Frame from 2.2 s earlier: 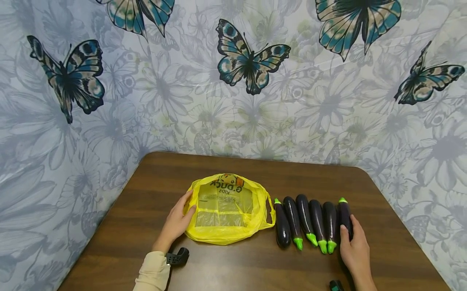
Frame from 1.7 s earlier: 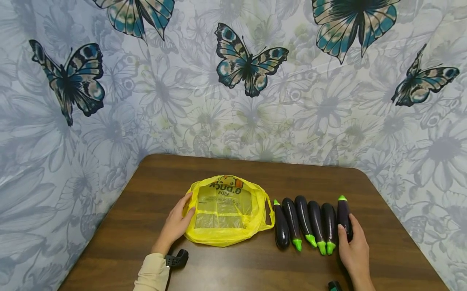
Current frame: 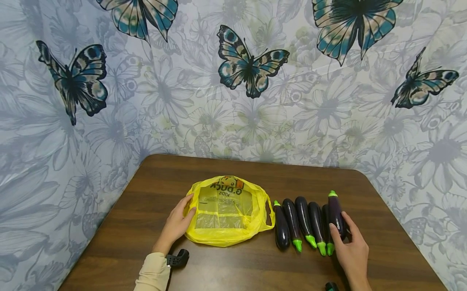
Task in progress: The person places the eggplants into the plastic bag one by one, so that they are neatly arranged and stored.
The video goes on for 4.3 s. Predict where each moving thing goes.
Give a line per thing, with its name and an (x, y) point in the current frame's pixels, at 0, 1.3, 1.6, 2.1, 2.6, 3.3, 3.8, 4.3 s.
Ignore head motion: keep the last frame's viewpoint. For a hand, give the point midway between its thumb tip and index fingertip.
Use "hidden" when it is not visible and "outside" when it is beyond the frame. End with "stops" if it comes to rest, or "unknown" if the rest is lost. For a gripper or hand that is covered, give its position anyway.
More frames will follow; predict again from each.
dark purple eggplant with green stem: (335, 213) (326, 212) (323, 213) (319, 214) (315, 214) (310, 214) (308, 212) (306, 211)
right hand: (339, 221) (330, 220) (327, 221) (324, 222) (320, 222) (315, 221) (312, 220) (310, 219)

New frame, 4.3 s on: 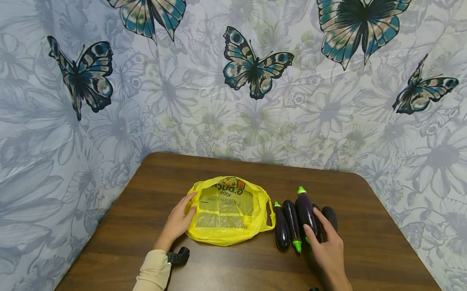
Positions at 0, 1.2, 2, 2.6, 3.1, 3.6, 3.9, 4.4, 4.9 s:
dark purple eggplant with green stem: (307, 212) (291, 209) (283, 208) (275, 209) (269, 210) (264, 210) (261, 211) (254, 211) (248, 212)
right hand: (311, 220) (294, 215) (284, 215) (277, 216) (271, 216) (265, 217) (261, 217) (254, 217) (247, 218)

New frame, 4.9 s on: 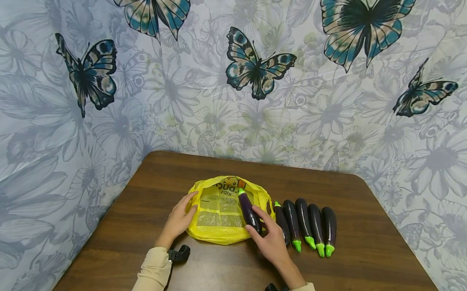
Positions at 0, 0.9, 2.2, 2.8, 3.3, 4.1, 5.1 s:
dark purple eggplant with green stem: (249, 211) (237, 213) (225, 212) (221, 213) (219, 213) (215, 211) (205, 212)
right hand: (248, 218) (236, 218) (222, 215) (218, 216) (216, 219) (217, 219) (210, 225)

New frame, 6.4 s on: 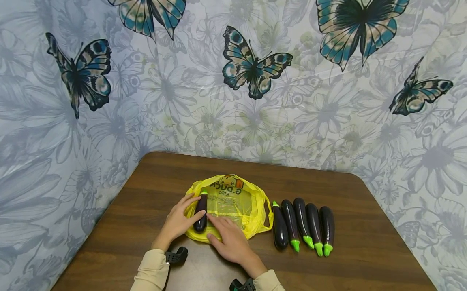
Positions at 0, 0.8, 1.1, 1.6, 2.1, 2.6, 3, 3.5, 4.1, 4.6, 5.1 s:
right hand: (205, 226) (211, 225) (215, 224) (220, 225) (227, 227) (230, 227) (234, 227) (240, 226) (244, 224) (255, 222) (263, 218)

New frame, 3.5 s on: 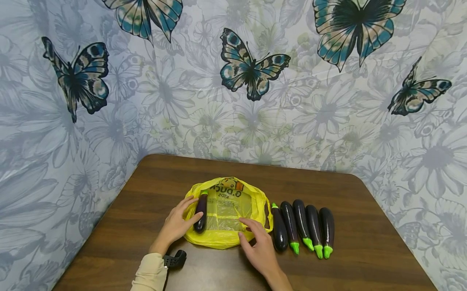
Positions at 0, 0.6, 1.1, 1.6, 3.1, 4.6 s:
right hand: (239, 229) (243, 226) (255, 225) (262, 221) unknown

